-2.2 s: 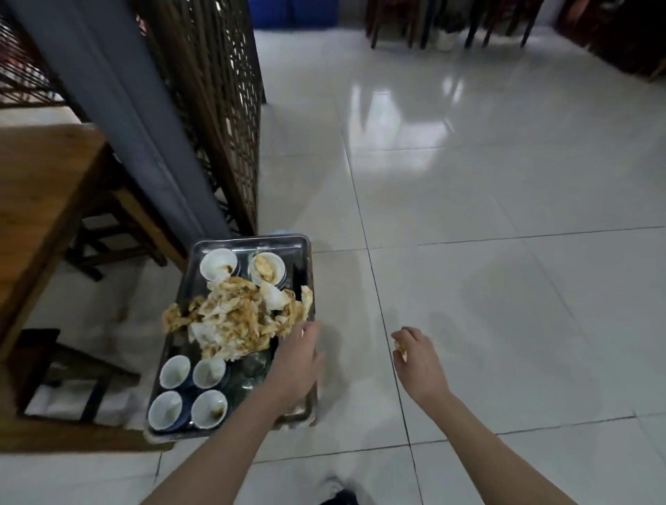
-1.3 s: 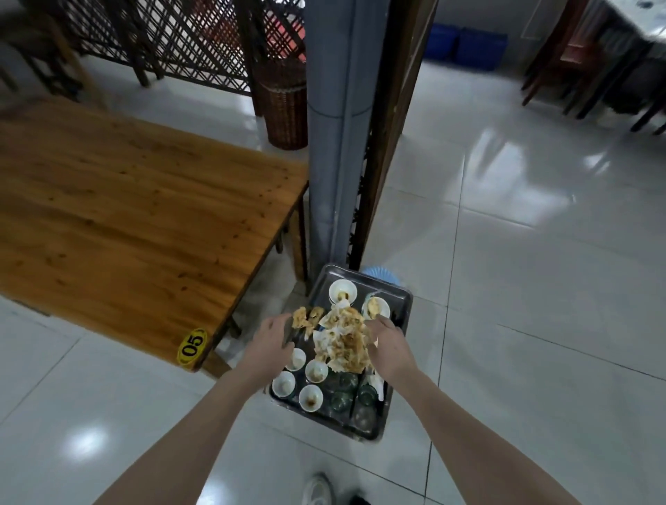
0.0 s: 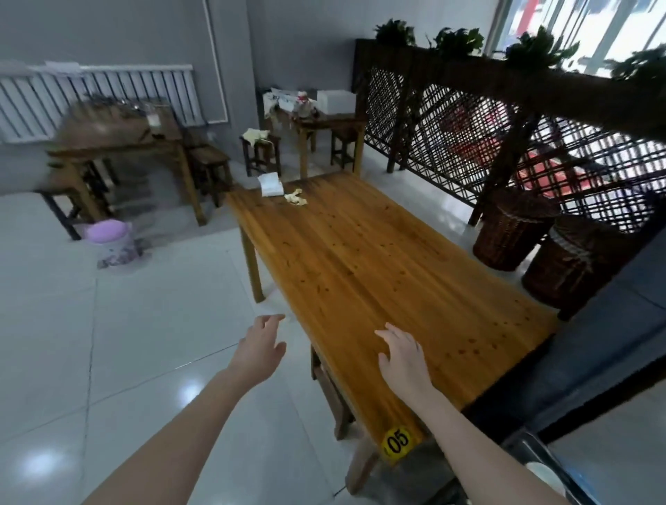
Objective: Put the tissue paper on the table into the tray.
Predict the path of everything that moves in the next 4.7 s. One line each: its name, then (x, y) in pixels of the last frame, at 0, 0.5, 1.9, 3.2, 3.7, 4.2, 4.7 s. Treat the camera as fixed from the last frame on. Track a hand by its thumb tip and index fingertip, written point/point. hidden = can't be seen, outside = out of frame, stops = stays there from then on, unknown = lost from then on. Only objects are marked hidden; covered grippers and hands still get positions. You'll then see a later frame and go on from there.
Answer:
white tissue pack: (271, 185) (271, 185) (271, 185) (268, 178) (268, 175) (266, 170) (263, 171)
crumpled stained tissues: (296, 198) (296, 198) (296, 198) (289, 197) (295, 200) (284, 207) (294, 210)
left hand: (283, 339)/(282, 312) (202, 293)/(205, 272) (242, 175)/(246, 169) (264, 172)/(270, 168) (271, 174)/(277, 169) (275, 179)/(282, 173) (286, 186)/(295, 179)
right hand: (383, 350)/(376, 328) (305, 290)/(302, 274) (286, 188)/(288, 181) (288, 199)/(292, 194) (296, 199)/(298, 196) (287, 207)/(286, 204) (297, 210)/(299, 207)

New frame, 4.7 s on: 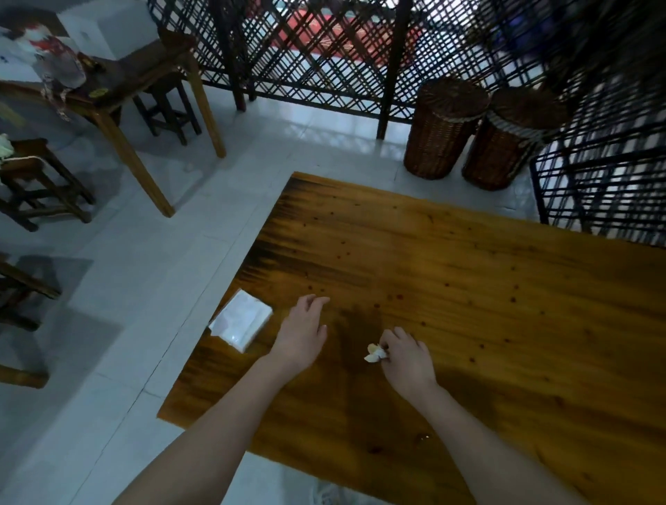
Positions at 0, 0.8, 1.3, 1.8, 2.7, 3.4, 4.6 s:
crumpled stained tissues: (376, 353) outside outside outside outside outside hidden
left hand: (325, 321)/(326, 291) outside outside outside outside outside outside
right hand: (384, 352)/(378, 341) outside outside outside outside outside outside

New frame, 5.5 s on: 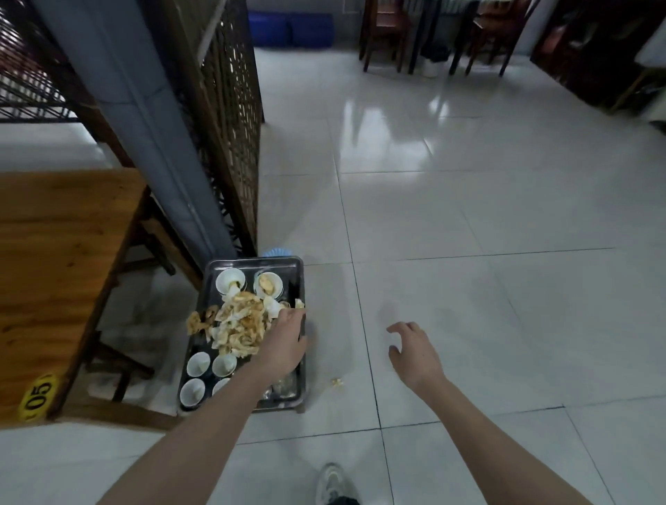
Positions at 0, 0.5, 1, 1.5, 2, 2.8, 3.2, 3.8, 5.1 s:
small stained tissue scrap: (337, 382) (337, 382) (337, 382) (337, 382) (337, 382) (341, 396) (343, 380) (351, 351) hidden
left hand: (303, 333)/(307, 308) (327, 349)/(325, 331) (333, 387)/(331, 368) (318, 407)/(316, 391) (306, 424)/(303, 409) (316, 415)/(313, 400) (324, 409)/(321, 393) (335, 382)/(332, 365) (159, 366)/(146, 338)
right hand: (396, 343)/(390, 326) (402, 348)/(393, 336) (384, 375)/(376, 366) (362, 377)/(355, 370) (342, 389)/(335, 381) (346, 393)/(339, 388) (344, 382)/(342, 379) (350, 356)/(348, 352) (247, 306)/(243, 298)

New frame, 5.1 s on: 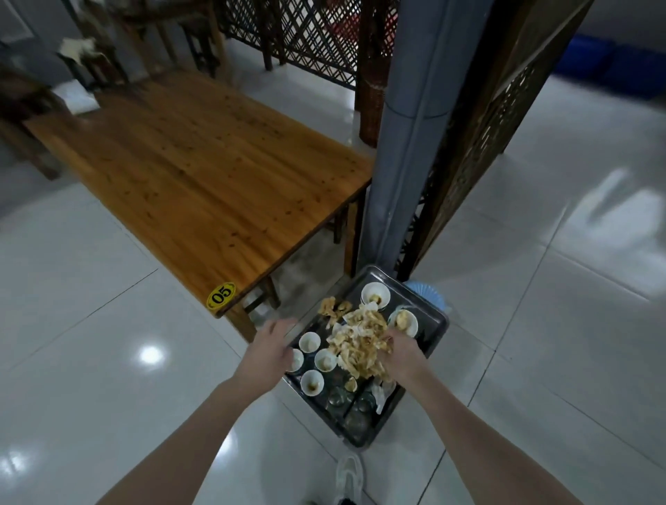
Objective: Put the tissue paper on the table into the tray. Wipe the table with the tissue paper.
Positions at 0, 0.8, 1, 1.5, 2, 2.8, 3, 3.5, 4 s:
left hand: (290, 347)/(296, 316) (191, 274)/(191, 249) (132, 247)/(133, 223) (13, 222)/(15, 200) outside outside outside outside (11, 73)/(21, 67)
right hand: (379, 348)/(380, 337) (310, 277)/(306, 260) (260, 248)/(258, 232) (155, 203)/(156, 188) (45, 148)/(40, 137) (19, 94)/(20, 88) (4, 79)/(8, 72) (38, 73)/(43, 68) (66, 86)/(70, 81)

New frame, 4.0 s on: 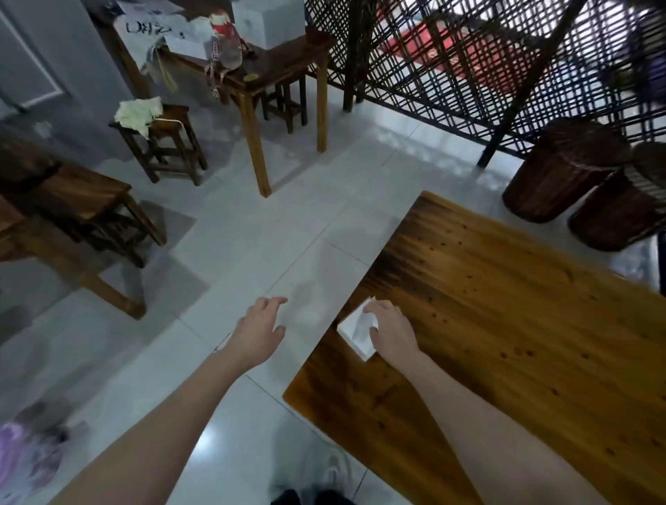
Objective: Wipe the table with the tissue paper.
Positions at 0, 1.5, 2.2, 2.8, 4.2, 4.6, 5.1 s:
clean white tissue sheet: hidden (357, 309) (371, 321) (413, 336) (391, 419) (380, 408) (374, 412)
left hand: (283, 321)/(285, 295) (335, 353)/(338, 302) (351, 353)/(352, 310) (352, 357)/(354, 303) (322, 405)/(341, 362) (322, 402)/(340, 361) (314, 397)/(337, 362)
right hand: (373, 323)/(366, 303) (379, 310)/(366, 306) (383, 311)/(375, 307) (429, 334)/(425, 333) (391, 433)/(401, 413) (371, 423)/(381, 403) (365, 434)/(378, 398)

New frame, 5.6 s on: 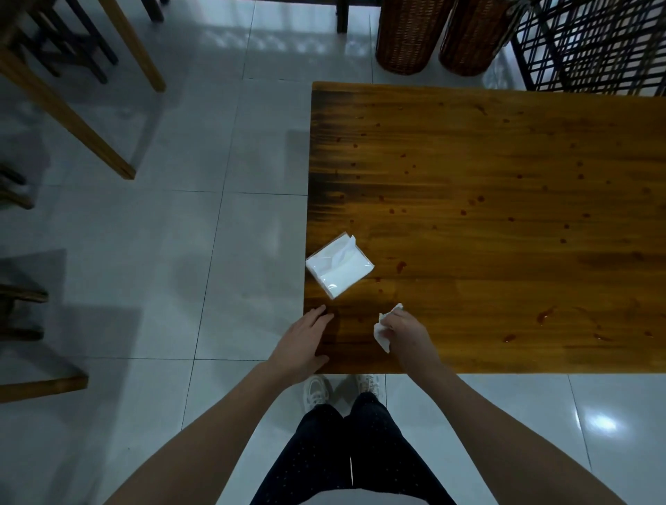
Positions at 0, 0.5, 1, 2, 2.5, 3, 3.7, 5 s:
clean white tissue sheet: (385, 328) (375, 311) (386, 322) (383, 320) (379, 273) (394, 286) (389, 264) (364, 232)
left hand: (329, 350)/(331, 307) (323, 350)/(329, 307) (322, 348)/(325, 306) (332, 338)/(329, 298) (329, 336)/(324, 297) (344, 337)/(340, 298) (314, 311)/(304, 276) (307, 235)/(308, 206)
right hand: (386, 328)/(382, 321) (379, 302)/(376, 305) (392, 317)/(387, 319) (390, 313)/(387, 311) (387, 263)/(382, 267) (402, 276)/(396, 277) (394, 255)/(388, 253) (369, 224)/(363, 227)

